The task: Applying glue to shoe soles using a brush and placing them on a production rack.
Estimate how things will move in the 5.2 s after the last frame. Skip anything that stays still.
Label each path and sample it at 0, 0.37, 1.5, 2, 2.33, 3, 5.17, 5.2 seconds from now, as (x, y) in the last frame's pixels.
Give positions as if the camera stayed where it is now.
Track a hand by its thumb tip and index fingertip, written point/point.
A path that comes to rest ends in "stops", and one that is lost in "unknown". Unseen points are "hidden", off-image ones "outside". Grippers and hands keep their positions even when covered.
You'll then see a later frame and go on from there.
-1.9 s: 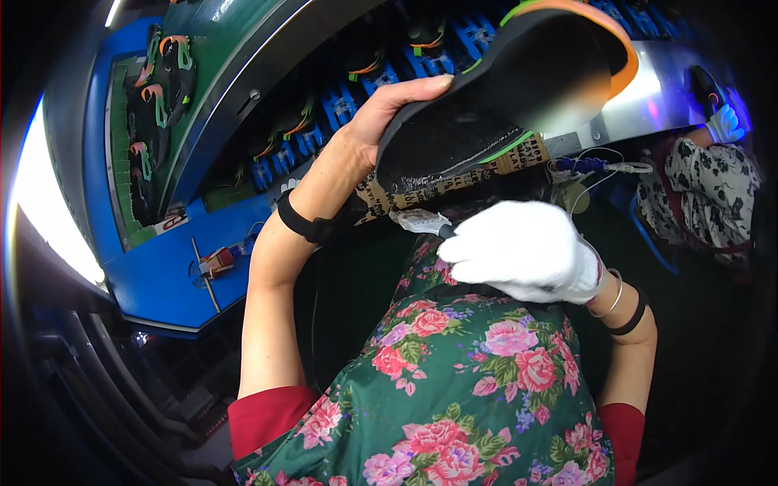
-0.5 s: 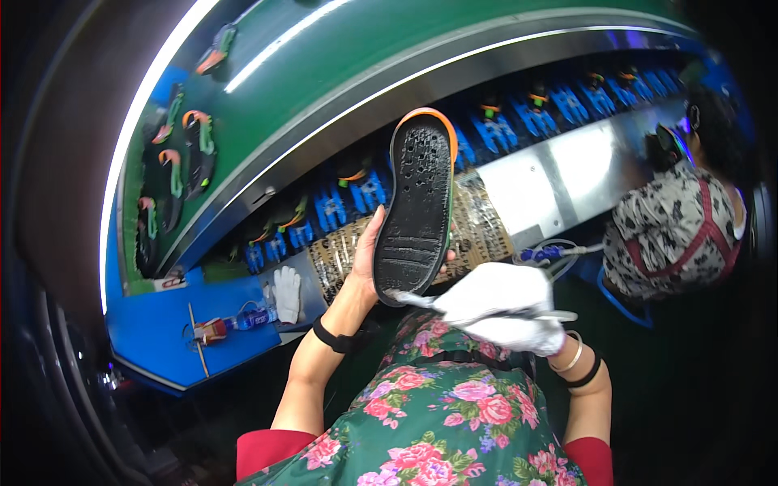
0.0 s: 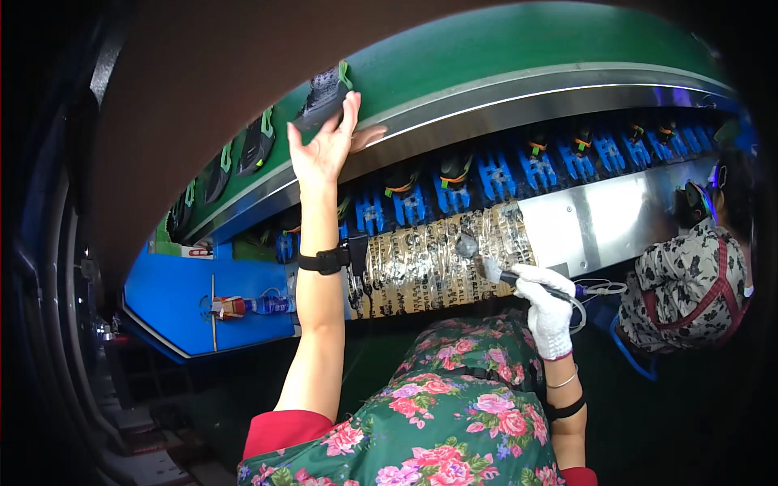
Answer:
glue brush with feed tube: (503, 276) (510, 281) (583, 239) (618, 193) (628, 186) (612, 197) (538, 226) (546, 215)
black sole with orange and green trim: (323, 97) (345, 95) stops
black sole with orange and green trim: hidden hidden hidden hidden hidden (648, 27) (542, 253) (543, 254)
left hand: (288, 120)/(343, 95) (294, 138)/(334, 124) (610, 73)/(605, 79) (659, 28)/(664, 21) (657, 21)/(658, 18) (577, 5)/(569, 1) (490, 227)/(544, 228) (484, 226)/(542, 224)
right hand: (523, 288)/(524, 274) (525, 291)/(525, 277) (588, 251)/(588, 240) (621, 203)/(621, 197) (632, 191)/(632, 186) (616, 203)/(616, 198) (550, 268)/(554, 244) (552, 268)/(557, 245)

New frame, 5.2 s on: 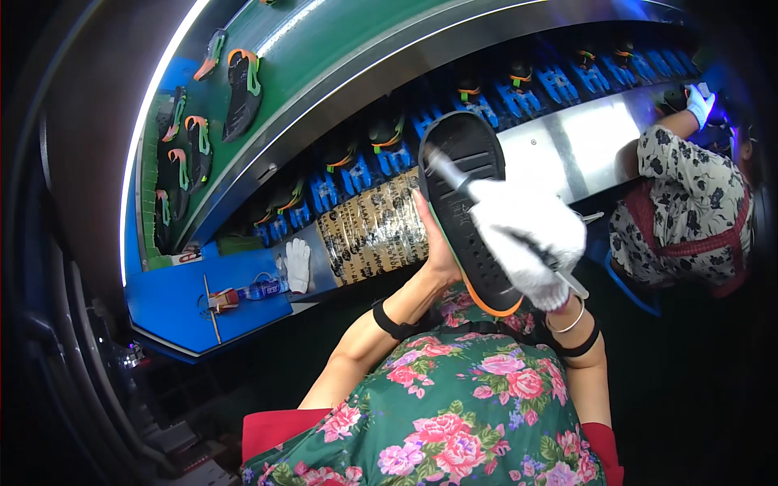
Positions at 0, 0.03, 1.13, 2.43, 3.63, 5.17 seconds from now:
glue brush with feed tube: (455, 176) (463, 158) (452, 163) (435, 206) (443, 219) (458, 229)
black sole with orange and green trim: (470, 214) (472, 214) (445, 186) (417, 134) (431, 112) (457, 124)
left hand: (407, 194)/(480, 178) (402, 195)/(474, 174) (384, 177)/(454, 162) (327, 146)/(427, 134) (305, 142)/(419, 112) (337, 124)/(454, 136)
right hand: (490, 231)/(484, 197) (494, 232)/(488, 197) (476, 221)/(462, 199) (462, 248)/(452, 234) (467, 257)/(460, 244) (480, 269)/(469, 256)

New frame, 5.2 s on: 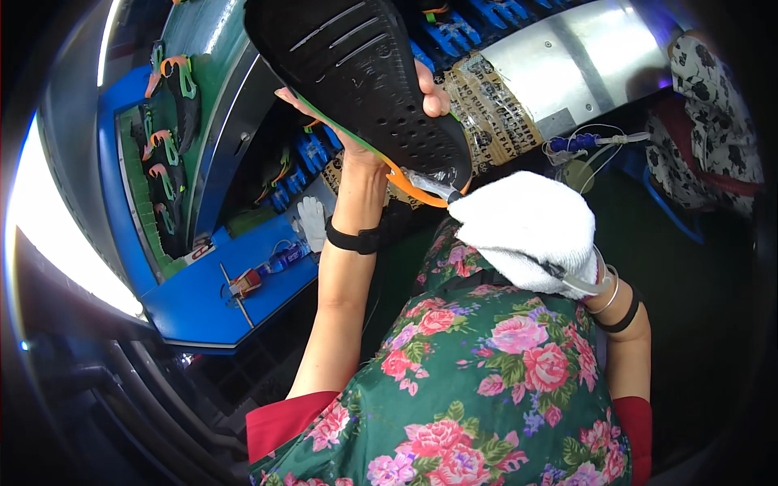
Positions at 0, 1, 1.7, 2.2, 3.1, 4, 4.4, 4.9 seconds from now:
glue brush with feed tube: (447, 193) (453, 200) (449, 202) (483, 103) (464, 63) (436, 79) (449, 100) (441, 187)
black sole with orange and green trim: (367, 87) (446, 91) (457, 91) (452, 108) (475, 108) (410, 73) (392, 79) (396, 79)
left hand: (269, 105)/(417, 70) (339, 49)/(471, 49) (391, 31)/(489, 72) (441, 116)/(473, 110) (421, 128)/(497, 111) (373, 90)/(464, 61) (354, 91)/(452, 49) (348, 90)/(445, 49)
right hand: (484, 237)/(465, 230) (491, 247)/(475, 237) (490, 220)/(485, 216) (514, 147)/(499, 129) (495, 167)/(458, 122) (487, 142)/(468, 121) (498, 167)/(476, 142) (472, 236)/(454, 229)

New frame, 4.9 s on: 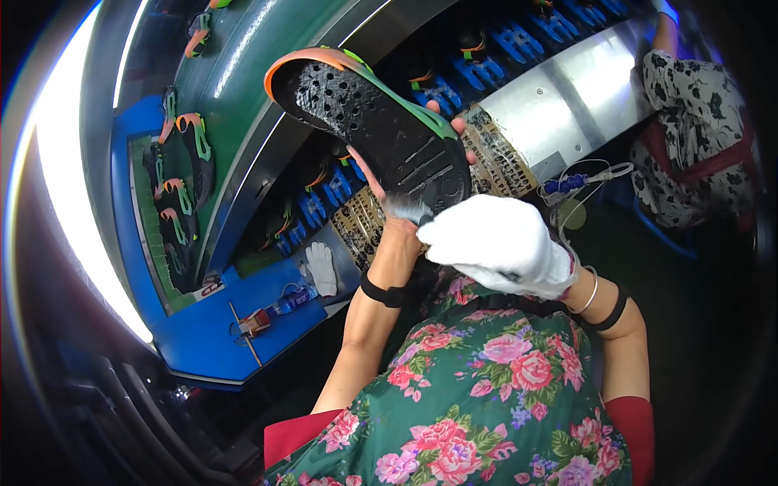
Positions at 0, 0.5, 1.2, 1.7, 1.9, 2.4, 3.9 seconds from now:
glue brush with feed tube: (421, 216) (423, 220) (431, 263) (435, 261) (427, 273) (449, 75) (524, 164)
black sole with orange and green trim: (379, 131) (378, 140) (454, 145) (459, 165) (448, 150) (439, 154) (237, 111)
left hand: (346, 143)/(422, 103) (334, 152)/(425, 112) (396, 144)/(444, 137) (400, 155)/(430, 153) (389, 146)/(436, 136) (412, 149)/(464, 146) outside
right hand: (451, 256)/(433, 249) (464, 250)/(449, 241) (464, 301)/(444, 296) (469, 293)/(452, 286) (465, 288)/(456, 282) (488, 118)/(460, 108) (536, 175)/(531, 162)

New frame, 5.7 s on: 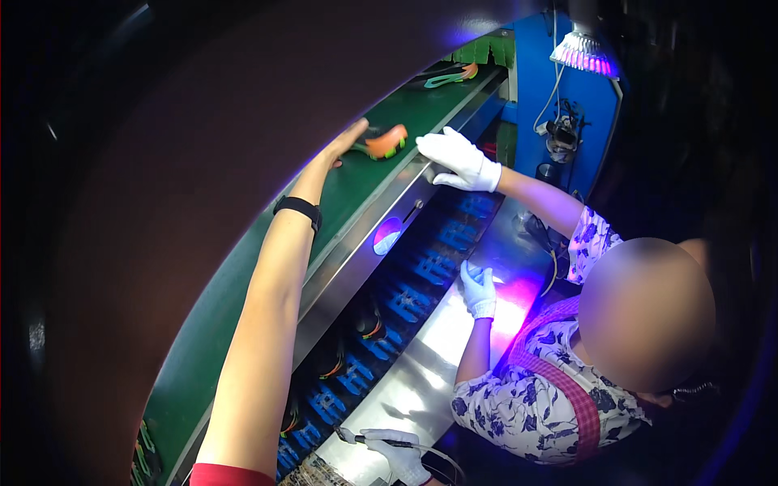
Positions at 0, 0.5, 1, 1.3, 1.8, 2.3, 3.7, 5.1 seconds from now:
glue brush with feed tube: (357, 439) (346, 459) (355, 485) outside outside outside outside outside
black sole with orange and green trim: (372, 140) (349, 164) (341, 175) (251, 283) (162, 471) outside outside outside
left hand: (367, 120)/(349, 120) (294, 191)/(285, 200) (351, 218)/(335, 198) (231, 346)/(226, 330) outside/(146, 476) outside outside outside
right hand: (494, 253)/(482, 246) (359, 461)/(354, 454) (367, 485)/(361, 479) outside outside outside outside outside

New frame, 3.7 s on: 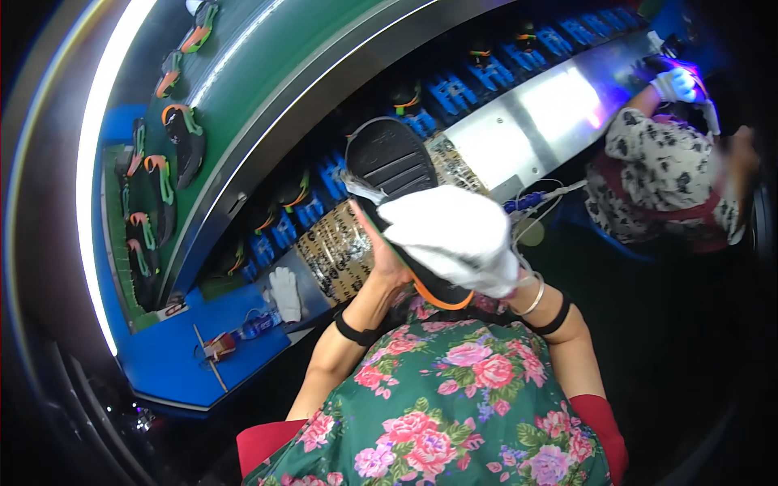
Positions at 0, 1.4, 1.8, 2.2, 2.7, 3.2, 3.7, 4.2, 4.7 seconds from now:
glue brush with feed tube: (379, 198) (389, 255) (403, 232) (402, 250) (400, 273) (411, 265) (414, 279) (417, 280) (425, 266)
black sole with orange and green trim: (404, 200) (384, 212) (377, 210) (359, 204) (351, 206) (345, 203) (340, 208) (340, 199) (347, 190)
left hand: (340, 211)/(409, 184) (332, 215)/(405, 189) (319, 209)/(411, 192) (304, 214)/(396, 184) (291, 225)/(383, 187) (280, 226)/(370, 182) (276, 251)/(373, 197) (275, 241)/(375, 189) (281, 233)/(381, 182)
right hand: (416, 246)/(398, 224) (429, 275)/(411, 267) (433, 271)/(418, 260) (429, 292)/(414, 282) (437, 299)/(422, 291) (438, 300)/(428, 293) (450, 304)/(439, 295) (444, 309)/(430, 308) (454, 294)/(443, 287)

